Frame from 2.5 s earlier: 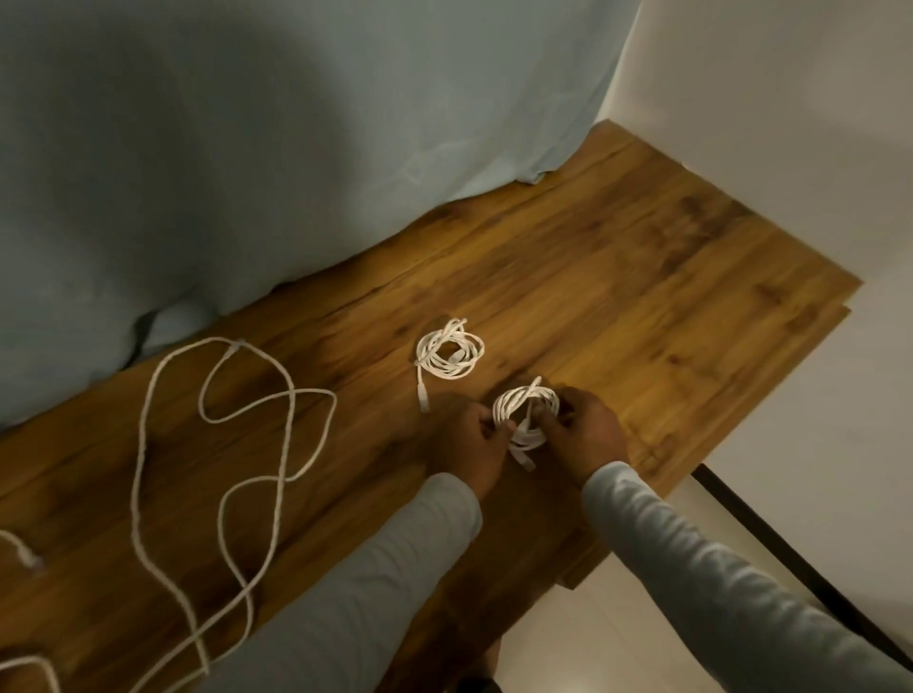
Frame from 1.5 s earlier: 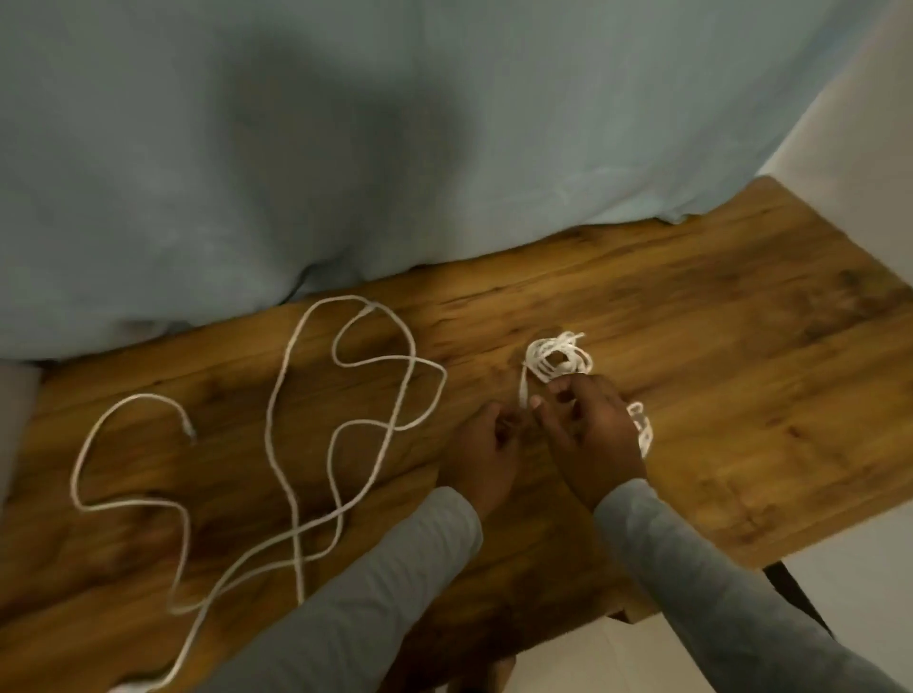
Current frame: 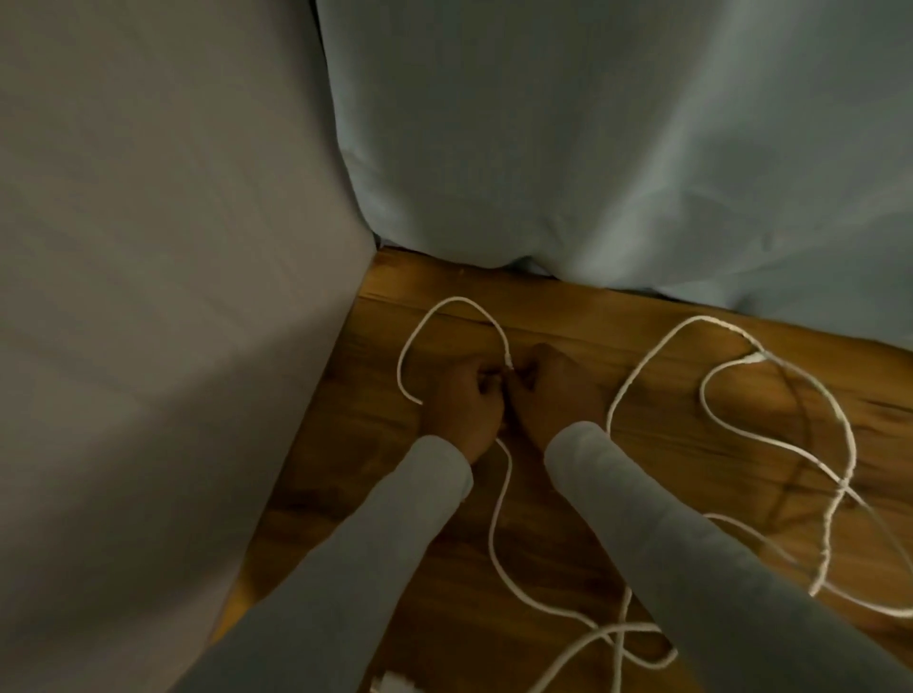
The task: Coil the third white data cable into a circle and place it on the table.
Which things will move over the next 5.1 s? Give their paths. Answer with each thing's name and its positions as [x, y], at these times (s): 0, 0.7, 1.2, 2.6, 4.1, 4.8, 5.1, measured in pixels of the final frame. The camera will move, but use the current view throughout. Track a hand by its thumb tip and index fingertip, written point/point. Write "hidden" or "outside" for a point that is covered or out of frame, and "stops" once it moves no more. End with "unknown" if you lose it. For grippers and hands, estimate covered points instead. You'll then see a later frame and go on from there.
white data cable: [499, 550] [528, 645] [591, 362] [331, 240] [407, 283] [510, 410] [518, 353]
left hand: [495, 373]/[507, 364] [668, 149]/[585, 375] unknown
right hand: [507, 364]/[517, 369] [710, 73]/[522, 221] [743, 583]/[666, 537] [438, 551]/[423, 509] [484, 469]/[454, 436] [550, 404]/[477, 432] [584, 440]/[553, 403]

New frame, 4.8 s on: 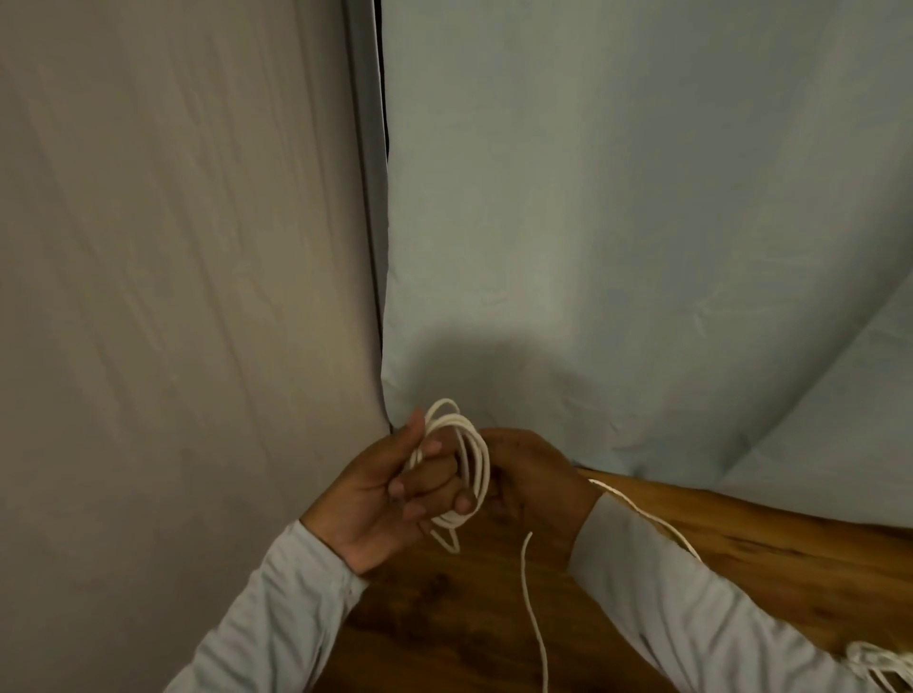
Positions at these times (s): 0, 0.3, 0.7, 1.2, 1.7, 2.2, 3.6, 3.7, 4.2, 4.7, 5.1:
white data cable: [451, 469] [460, 458] [483, 467] [440, 442] [461, 443] [503, 463] [492, 472] [489, 466] [491, 463] [502, 551] [493, 511]
left hand: [435, 411]/[446, 454] [435, 416]/[443, 448] [460, 425]/[482, 436] [408, 415]/[417, 429] [429, 413]/[436, 426] [473, 441]/[491, 459] [468, 450]/[479, 442] [464, 447]/[476, 437] [479, 461]/[487, 458] [499, 512]/[517, 518] [490, 494]/[505, 505]
right hand: [455, 447]/[436, 460] [471, 469]/[464, 462] [467, 456]/[478, 448] [524, 413]/[503, 419] [534, 452]/[559, 448] [574, 436]/[557, 437] [529, 468]/[514, 463] [535, 475]/[532, 443] [467, 515]/[456, 501] [467, 463]/[455, 466] [492, 480]/[478, 443]

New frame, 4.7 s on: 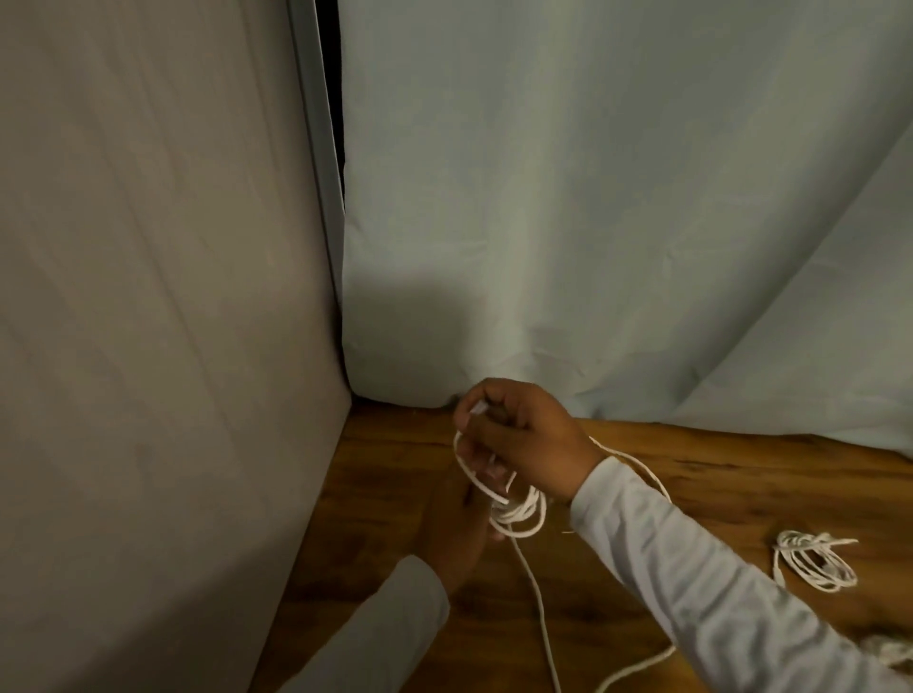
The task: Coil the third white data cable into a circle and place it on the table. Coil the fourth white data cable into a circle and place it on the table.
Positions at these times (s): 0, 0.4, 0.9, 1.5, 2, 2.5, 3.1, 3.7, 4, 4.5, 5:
white data cable: [514, 503] [499, 466] [544, 479] [608, 524] [784, 636] [842, 675] [835, 672] [824, 661] [815, 670] [823, 670] [822, 651]
left hand: [502, 466]/[518, 469] [488, 449]/[504, 458] [528, 475]/[537, 451] [543, 484]/[586, 508] [727, 584]/[724, 605] [792, 616]/[756, 607] [793, 629]/[767, 617] [786, 653]/[766, 618] [788, 672]/[757, 608] [805, 676]/[767, 602] [793, 653]/[773, 593]
right hand: [471, 421]/[460, 425] [503, 435]/[485, 399] [553, 451]/[553, 461] [613, 501]/[609, 495] [783, 621]/[778, 617] [850, 667]/[840, 654] [827, 659]/[814, 649] [811, 675]/[810, 625] [787, 690]/[802, 636] [793, 689]/[809, 630] [802, 660]/[798, 611]

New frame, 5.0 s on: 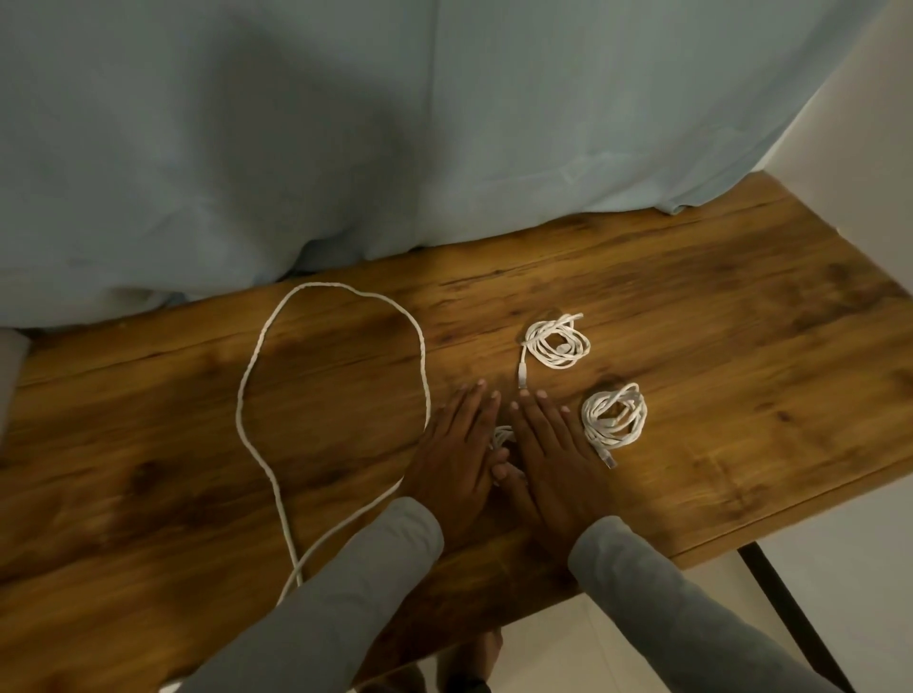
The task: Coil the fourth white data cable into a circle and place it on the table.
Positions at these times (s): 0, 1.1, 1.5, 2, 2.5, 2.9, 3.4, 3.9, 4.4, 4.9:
white data cable: [501, 446] [343, 514] stops
thick white data cable: [335, 284] [267, 302] [264, 288] [98, 329] [32, 316] outside outside [28, 363] outside outside
left hand: [499, 448]/[494, 396] [182, 661]/[203, 635] [112, 593]/[165, 572] outside outside outside outside outside outside outside
right hand: [497, 455]/[513, 405] [241, 689]/[230, 669] [139, 609]/[162, 601] outside outside outside outside outside outside outside

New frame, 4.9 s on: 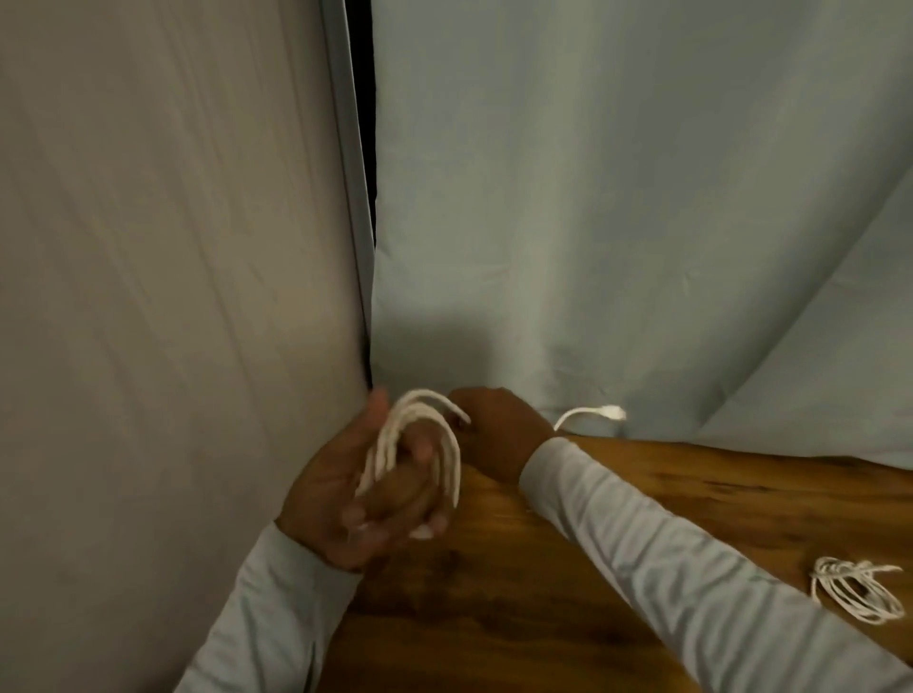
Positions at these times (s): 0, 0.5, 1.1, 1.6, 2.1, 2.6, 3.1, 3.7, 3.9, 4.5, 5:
thick white data cable: [411, 454] [412, 481] [427, 462] [458, 447] [473, 478] [461, 493] [518, 536] [540, 529] [547, 534] [575, 607] [593, 639]
left hand: [405, 384]/[459, 446] [428, 431]/[459, 486] [413, 404]/[408, 452] [437, 413]/[466, 420] [461, 449]/[470, 443] [443, 452]/[442, 482] [491, 497]/[504, 515] [521, 503]/[523, 507] [528, 515]/[527, 521] [562, 585]/[557, 586] [581, 602]/[563, 596]
right hand: [434, 434]/[448, 434] [452, 448]/[443, 440] [453, 445]/[437, 451] [477, 405]/[445, 429] [488, 486]/[494, 504] [545, 509]/[542, 507] [573, 537]/[565, 543] [551, 535]/[538, 537] [563, 537]/[551, 538] [579, 595]/[588, 593] [616, 631]/[615, 610]

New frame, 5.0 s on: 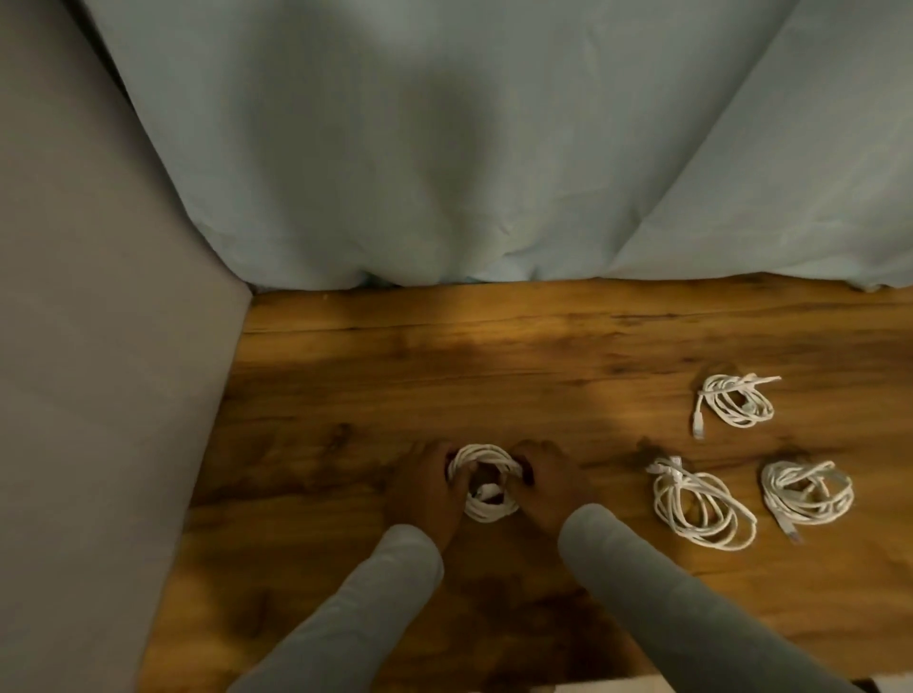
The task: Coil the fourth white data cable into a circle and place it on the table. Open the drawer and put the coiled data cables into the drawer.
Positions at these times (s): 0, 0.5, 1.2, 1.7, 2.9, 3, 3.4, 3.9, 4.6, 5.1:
white data cable: [702, 506] [702, 506] [702, 506] [702, 506] [702, 506] [702, 506] [702, 506] [702, 506] [702, 506] [667, 487]
wooden drawer: hidden hidden hidden outside [497, 641] [502, 673] outside outside stops
left hand: [470, 454]/[457, 448] [453, 466]/[441, 462] [487, 592]/[482, 583] outside outside outside outside outside [601, 536]/[581, 503] [558, 485]/[518, 448]
right hand: [503, 474]/[507, 454] [518, 472]/[520, 452] [532, 581]/[536, 548] outside outside outside outside outside [704, 531]/[723, 509] [643, 492]/[677, 462]

